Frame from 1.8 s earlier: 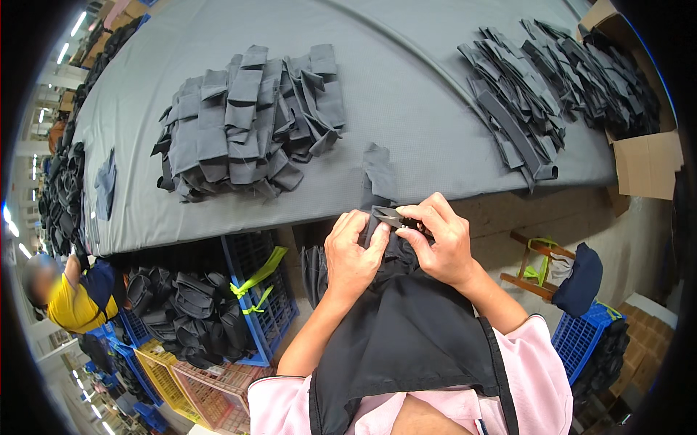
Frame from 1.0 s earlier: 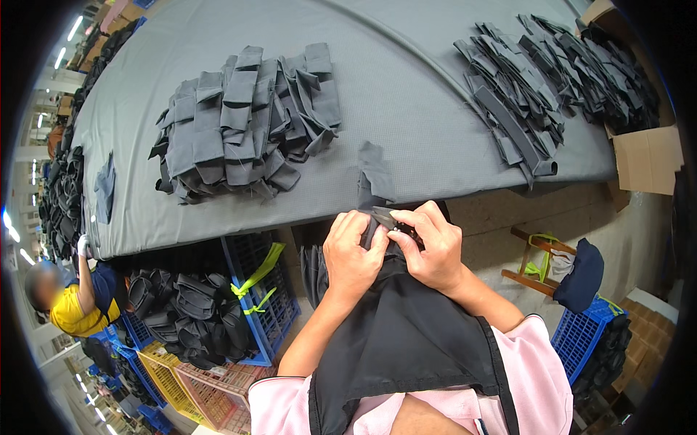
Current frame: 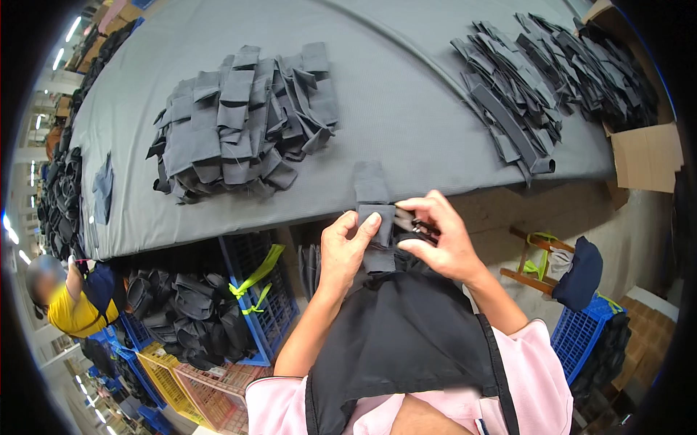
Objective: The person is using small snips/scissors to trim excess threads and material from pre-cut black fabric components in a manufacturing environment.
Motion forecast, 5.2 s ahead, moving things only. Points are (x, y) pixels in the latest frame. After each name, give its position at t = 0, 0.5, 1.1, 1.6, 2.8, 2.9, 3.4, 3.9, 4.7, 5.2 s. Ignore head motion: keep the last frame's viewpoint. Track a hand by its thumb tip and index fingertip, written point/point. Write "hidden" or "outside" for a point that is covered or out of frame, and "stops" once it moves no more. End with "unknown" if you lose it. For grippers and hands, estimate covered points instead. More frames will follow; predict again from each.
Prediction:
small black thread snips with orange loop: (415, 226) (405, 199) (395, 227) (394, 231) (406, 223) (417, 215) (414, 240) (411, 245) (413, 245) (417, 244)
dark gray sewn fabric strip: (376, 217) (376, 218) (372, 212) (373, 213) (377, 221) (380, 228) (371, 233) (373, 238) (377, 239) (381, 241)
left hand: (375, 215)/(362, 237) (384, 231)/(373, 216) (374, 239)/(367, 230) (371, 236)/(364, 231) (372, 239)/(370, 227) (369, 235)/(368, 211) (359, 209)/(361, 221) (368, 216)/(364, 225) (369, 215)/(364, 225) (374, 217)/(370, 228)
right hand: (403, 244)/(403, 210) (383, 207)/(388, 211) (397, 237)/(393, 214) (395, 236)/(392, 217) (407, 229)/(404, 213) (412, 226)/(411, 206) (410, 249)/(414, 230) (417, 252)/(410, 232) (417, 253)/(411, 234) (417, 257)/(411, 239)

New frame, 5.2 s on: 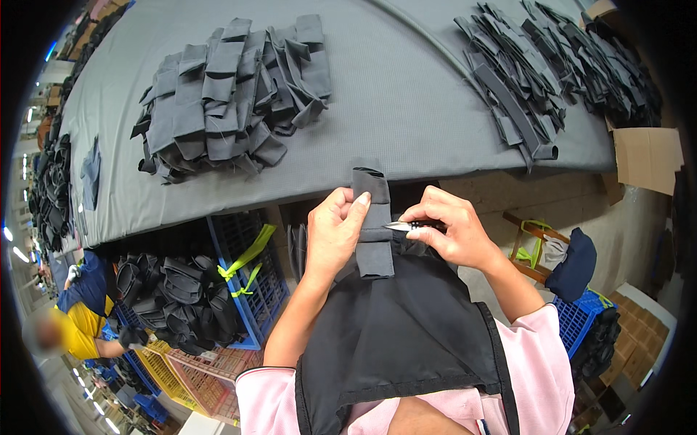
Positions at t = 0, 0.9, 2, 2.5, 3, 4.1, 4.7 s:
small black thread snips with orange loop: (413, 226) (412, 221) (411, 233) (415, 233) (485, 167) (419, 162) (403, 180)
dark gray sewn fabric strip: (374, 222) (381, 216) (382, 213) (383, 214) (259, 121) (181, 75) (181, 75)
dark gray sewn fabric strip: (512, 109) (512, 109) (512, 109) (512, 109) (512, 109) (395, 144) (365, 168)
left hand: (367, 197)/(362, 208) (374, 195)/(364, 209) (370, 189)/(364, 206) (372, 189)/(366, 207) (240, 127)/(257, 100) (374, 165)/(374, 142) (361, 180)/(352, 148)
right hand: (412, 240)/(407, 220) (408, 227)/(411, 211) (408, 244)/(413, 225) (410, 241)/(414, 223) (471, 165)/(476, 156) (392, 185)/(389, 156) (376, 198)/(373, 176)

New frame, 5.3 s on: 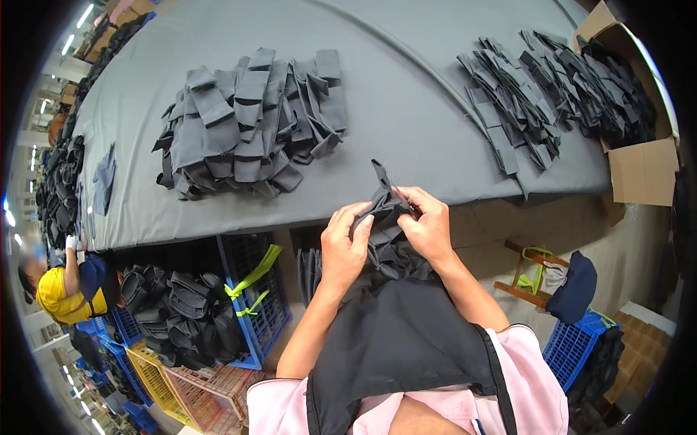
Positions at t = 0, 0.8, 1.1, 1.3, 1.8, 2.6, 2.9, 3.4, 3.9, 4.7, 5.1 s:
small black thread snips with orange loop: (412, 207) (397, 233) (398, 232) (404, 231) (396, 245) hidden hidden (403, 256) (431, 270) (405, 253) (403, 254)
dark gray sewn fabric strip: (383, 207) (366, 253) (369, 254) (367, 259) (364, 273) (367, 288) (368, 289) (369, 288) (409, 218) (374, 205) (375, 204)
left hand: (370, 218)/(366, 204) (355, 207)/(358, 237) (361, 208)/(360, 237) (362, 209)/(362, 237) (377, 220)/(381, 250) (396, 237)/(393, 266) (398, 244)/(391, 270) (396, 245)/(381, 273) (381, 255)/(385, 218) (380, 248)/(361, 220) (380, 246)/(360, 219)
right hand: (408, 215)/(396, 186) (400, 240)/(395, 220) (401, 238)/(400, 221) (404, 236)/(404, 220) (414, 241)/(399, 233) (416, 260)/(395, 258) (414, 266)/(396, 263) (410, 264)/(401, 251) (426, 252)/(420, 241) (408, 262)/(409, 244) (408, 262)/(408, 246)

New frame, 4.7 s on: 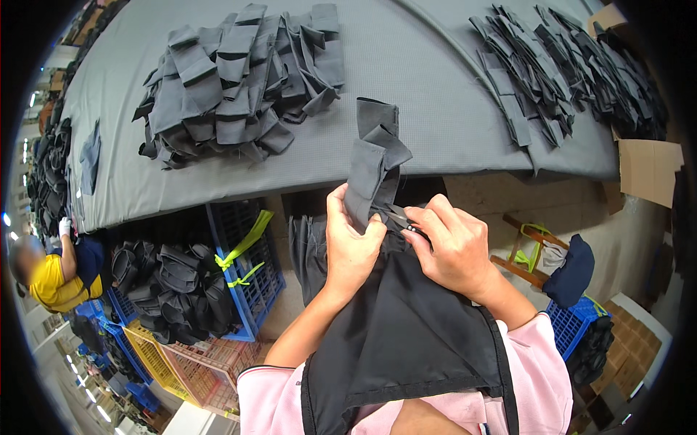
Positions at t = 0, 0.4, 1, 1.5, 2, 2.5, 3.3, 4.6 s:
small black thread snips with orange loop: (408, 223) (406, 224) (414, 203) (406, 227) (399, 243) (394, 244) (397, 221) (420, 217)
dark gray sewn fabric strip: (372, 169) (374, 167) (354, 187) (354, 182) (354, 183) (354, 184) (363, 190) (360, 191)
left hand: (379, 216)/(358, 184) (380, 214)/(357, 183) (359, 191)/(372, 181) (347, 187)/(365, 173) unknown
right hand: (411, 233)/(413, 214) (411, 234)/(413, 215) (408, 217)/(410, 196) (402, 233)/(407, 212) (402, 251)/(403, 233) (401, 251)/(401, 238) (399, 228)/(399, 213) (417, 228)/(419, 210)

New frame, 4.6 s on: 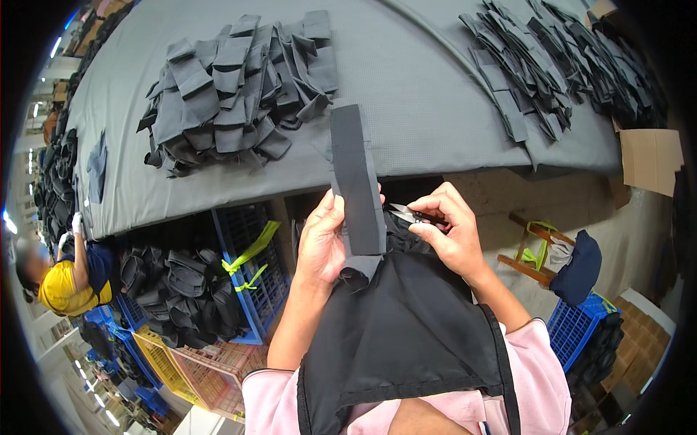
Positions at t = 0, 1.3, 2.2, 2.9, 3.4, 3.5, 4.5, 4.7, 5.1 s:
small black thread snips with orange loop: (416, 216) (382, 233) (384, 223) (402, 189) (416, 191) (405, 195) (419, 171) (425, 169) (427, 169)
dark gray sewn fabric strip: (356, 192) (354, 204) (354, 195) (357, 211) (363, 213) (364, 214) (381, 221) (379, 217) (384, 224)
left hand: (341, 199)/(356, 176) (351, 205)/(358, 218) (344, 200)/(369, 186) (356, 202)/(368, 201) (365, 204)/(376, 203) (366, 206)/(377, 203) (367, 188)/(391, 179) (370, 180)/(388, 154) (376, 186)/(389, 156)
right hand: (414, 228)/(415, 210) (379, 242)/(379, 222) (373, 234)/(378, 209) (403, 197)/(403, 178) (411, 198)/(413, 177) (403, 204)/(406, 180) (395, 179)/(395, 159) (420, 175)/(426, 149) (418, 170)/(424, 153)

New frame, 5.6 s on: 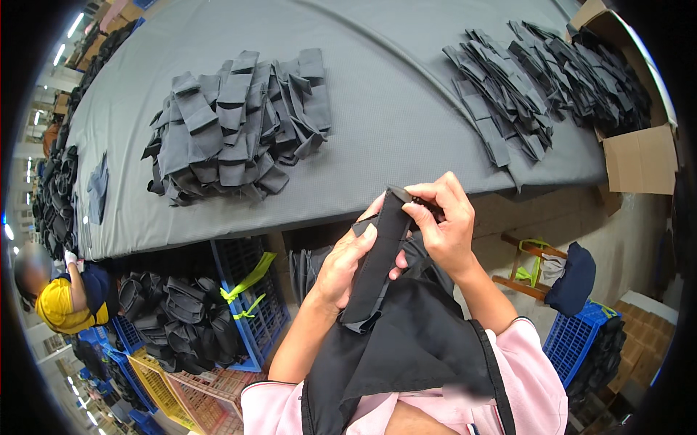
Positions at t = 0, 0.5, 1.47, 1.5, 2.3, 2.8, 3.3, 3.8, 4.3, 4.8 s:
small black thread snips with orange loop: (417, 201) (420, 205) (424, 204) (429, 205) (423, 194) (410, 192) (402, 234) (400, 230) (393, 231) (400, 234)
dark gray sewn fabric strip: (376, 258) (377, 259) (368, 214) (369, 214) (385, 216) (370, 248) stops
left hand: (371, 225)/(384, 196) (373, 224)/(389, 199) (381, 226)/(379, 193) (382, 226)/(379, 193) (392, 243)/(389, 195) (376, 231)/(388, 221) (373, 237)/(382, 229) (382, 241)/(386, 232) stops
right hand: (407, 206)/(412, 189) (411, 209)/(415, 196) (419, 209)/(424, 198) (422, 209)/(428, 198) (397, 200)/(403, 201) (390, 198)/(395, 192) (401, 239)/(402, 222) (396, 237)/(400, 221) (394, 237)/(393, 222) (399, 240)/(398, 222)

